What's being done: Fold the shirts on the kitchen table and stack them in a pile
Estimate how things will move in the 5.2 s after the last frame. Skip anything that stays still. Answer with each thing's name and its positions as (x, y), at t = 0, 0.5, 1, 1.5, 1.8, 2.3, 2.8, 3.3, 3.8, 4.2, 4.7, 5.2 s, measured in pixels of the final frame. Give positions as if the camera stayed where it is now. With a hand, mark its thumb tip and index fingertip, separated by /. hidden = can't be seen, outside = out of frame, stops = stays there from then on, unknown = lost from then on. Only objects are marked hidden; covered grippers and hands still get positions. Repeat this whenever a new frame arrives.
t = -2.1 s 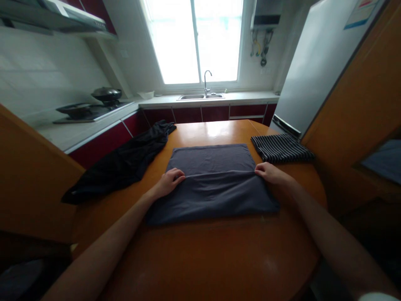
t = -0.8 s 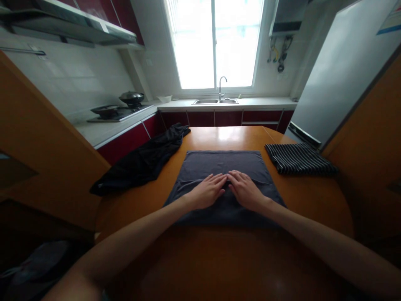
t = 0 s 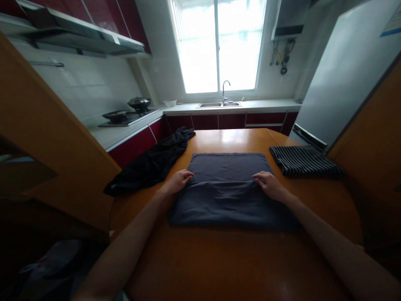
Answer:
left hand: (194, 176)/(195, 178) (194, 183)/(188, 185) (218, 198)/(224, 183) (219, 199)/(224, 185) (211, 187)/(212, 177) (210, 183)/(208, 184) (209, 179)/(207, 181) (231, 205)/(234, 186) (207, 194)/(205, 181) (231, 213)/(232, 194) (236, 221)/(240, 198) (236, 222)/(237, 197)
right hand: (256, 179)/(251, 178) (254, 182)/(259, 188) (243, 186)/(237, 177) (245, 188)/(247, 177) (255, 182)/(256, 174) (249, 184)/(248, 184) (250, 179)/(248, 181) (234, 201)/(229, 184) (258, 191)/(262, 180) (237, 207)/(234, 189) (237, 212)/(234, 195) (238, 212)/(238, 195)

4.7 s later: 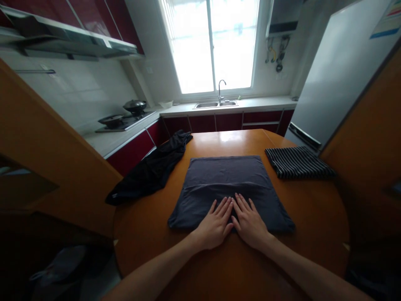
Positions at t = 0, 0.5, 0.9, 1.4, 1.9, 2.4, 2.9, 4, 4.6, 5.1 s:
gray-blue shirt: (228, 191) (229, 191) (228, 190) (227, 191) (228, 192) (228, 192) (228, 210) (227, 198) (225, 193) (226, 193)
left hand: (234, 225)/(236, 203) (233, 226)/(234, 203) (227, 200)/(227, 186) (209, 191)/(209, 180) (187, 228)/(195, 207) (177, 221)/(191, 215) (169, 247)/(177, 246) (188, 182)/(186, 184) (186, 180)/(185, 182) (222, 192)/(225, 181)
right hand: (234, 217)/(231, 199) (236, 216)/(235, 199) (231, 198)/(229, 185) (248, 194)/(250, 182) (269, 219)/(262, 201) (286, 224)/(268, 216) (306, 240)/(294, 236) (260, 174)/(260, 174) (255, 167)/(255, 167) (228, 191)/(224, 179)

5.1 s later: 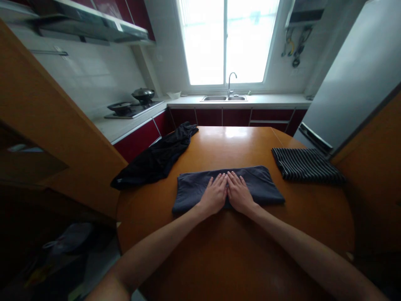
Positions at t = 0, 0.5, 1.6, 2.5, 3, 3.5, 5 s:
left hand: (224, 188)/(227, 177) (224, 183)/(223, 173) (229, 193)/(230, 180) (191, 172)/(192, 168) (186, 169)/(187, 170) (194, 178)/(189, 175) (228, 178)/(232, 168)
right hand: (229, 187)/(226, 176) (231, 182)/(230, 172) (232, 187)/(230, 178) (254, 171)/(256, 165) (257, 171)/(257, 165) (252, 173)/(251, 168) (237, 172)/(233, 164)

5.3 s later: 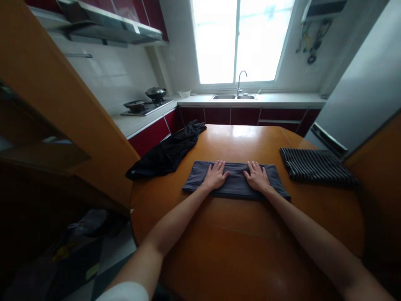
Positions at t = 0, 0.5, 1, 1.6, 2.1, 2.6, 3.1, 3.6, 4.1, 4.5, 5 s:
gray-blue shirt: (236, 180) (230, 180) (230, 180) (240, 182) (240, 180) (226, 182) (222, 179) (220, 180) (220, 180) (216, 181) (217, 182)
left hand: (228, 173)/(224, 164) (195, 162)/(193, 157) (242, 174)/(240, 164) (244, 179)/(243, 170) (244, 172)/(245, 165) (210, 165)/(209, 162) (208, 175)/(208, 163) (205, 179)/(205, 168) (222, 173)/(224, 164) (207, 170)/(205, 164) (225, 207)/(230, 191)
right hand: (244, 172)/(249, 163) (280, 163)/(275, 160) (272, 176)/(275, 175) unknown

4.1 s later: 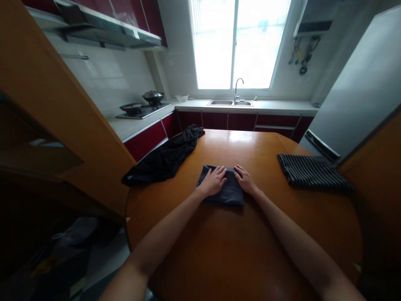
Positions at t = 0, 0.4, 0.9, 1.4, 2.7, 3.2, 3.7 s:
gray-blue shirt: (221, 186) (217, 186) (218, 187) (219, 187) (206, 222) (207, 224) (213, 219)
left hand: (223, 178)/(225, 170) (208, 175)/(205, 169) (227, 214)/(232, 197) (199, 195)/(200, 184) (213, 207)/(213, 193) (233, 240)/(229, 215) (222, 253)/(232, 232)
right hand: (234, 172)/(233, 167) (235, 173)/(233, 167) (240, 168)/(236, 167) (242, 171)/(239, 170) (223, 207)/(215, 205) (223, 195)/(221, 193) (225, 202)/(225, 203)

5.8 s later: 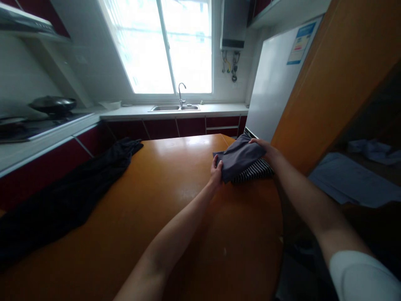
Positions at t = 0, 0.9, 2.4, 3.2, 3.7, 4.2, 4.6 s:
gray-blue shirt: (239, 157) (249, 162) (243, 163) (237, 171) stops
left hand: (222, 160)/(217, 155) (237, 160)/(230, 155) (239, 176)/(236, 166) (163, 213)/(165, 201) (165, 216)/(168, 204) (144, 210)/(149, 202) (71, 217)/(72, 213)
right hand: (248, 142)/(249, 143) (258, 154)/(255, 155) (257, 161)/(258, 155) (171, 208)/(173, 197) (175, 210)/(174, 200) stops

